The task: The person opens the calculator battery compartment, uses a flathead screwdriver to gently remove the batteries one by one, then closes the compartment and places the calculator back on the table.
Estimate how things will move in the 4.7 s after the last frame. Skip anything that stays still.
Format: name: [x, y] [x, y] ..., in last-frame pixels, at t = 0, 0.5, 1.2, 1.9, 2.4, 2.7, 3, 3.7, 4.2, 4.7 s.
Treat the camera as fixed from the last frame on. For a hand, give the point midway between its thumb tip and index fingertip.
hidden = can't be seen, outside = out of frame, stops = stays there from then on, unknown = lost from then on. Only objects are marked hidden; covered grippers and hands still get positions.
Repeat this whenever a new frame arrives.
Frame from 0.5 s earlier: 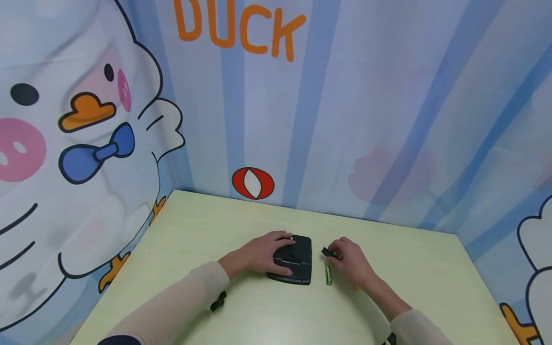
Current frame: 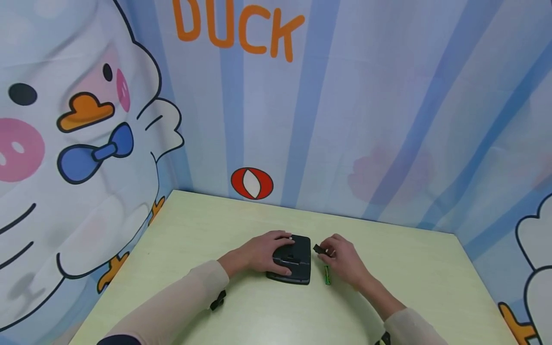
small black battery cover: [320, 250] [315, 250] [306, 250] [295, 251] [291, 252] hidden hidden hidden hidden hidden
right hand: [315, 248] [309, 246] [300, 247] [292, 249] [288, 250] stops

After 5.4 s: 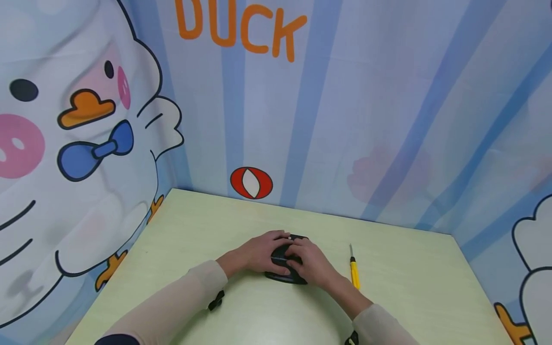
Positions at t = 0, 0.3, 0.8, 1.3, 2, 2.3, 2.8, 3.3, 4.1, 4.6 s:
right hand: [284, 253] [285, 255] [288, 257] [288, 258] [298, 259] [305, 257] stops

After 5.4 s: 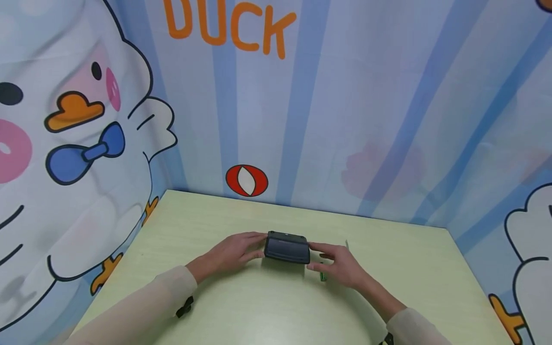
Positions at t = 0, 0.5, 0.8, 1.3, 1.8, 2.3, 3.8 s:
black calculator: [287, 248] [289, 240] [292, 234] [293, 226] [296, 222] [296, 225] [289, 234]
left hand: [267, 240] [268, 234] [270, 230] [273, 221] stops
right hand: [305, 248] [307, 238] [309, 234] [311, 226] [314, 218] [313, 217] [307, 225]

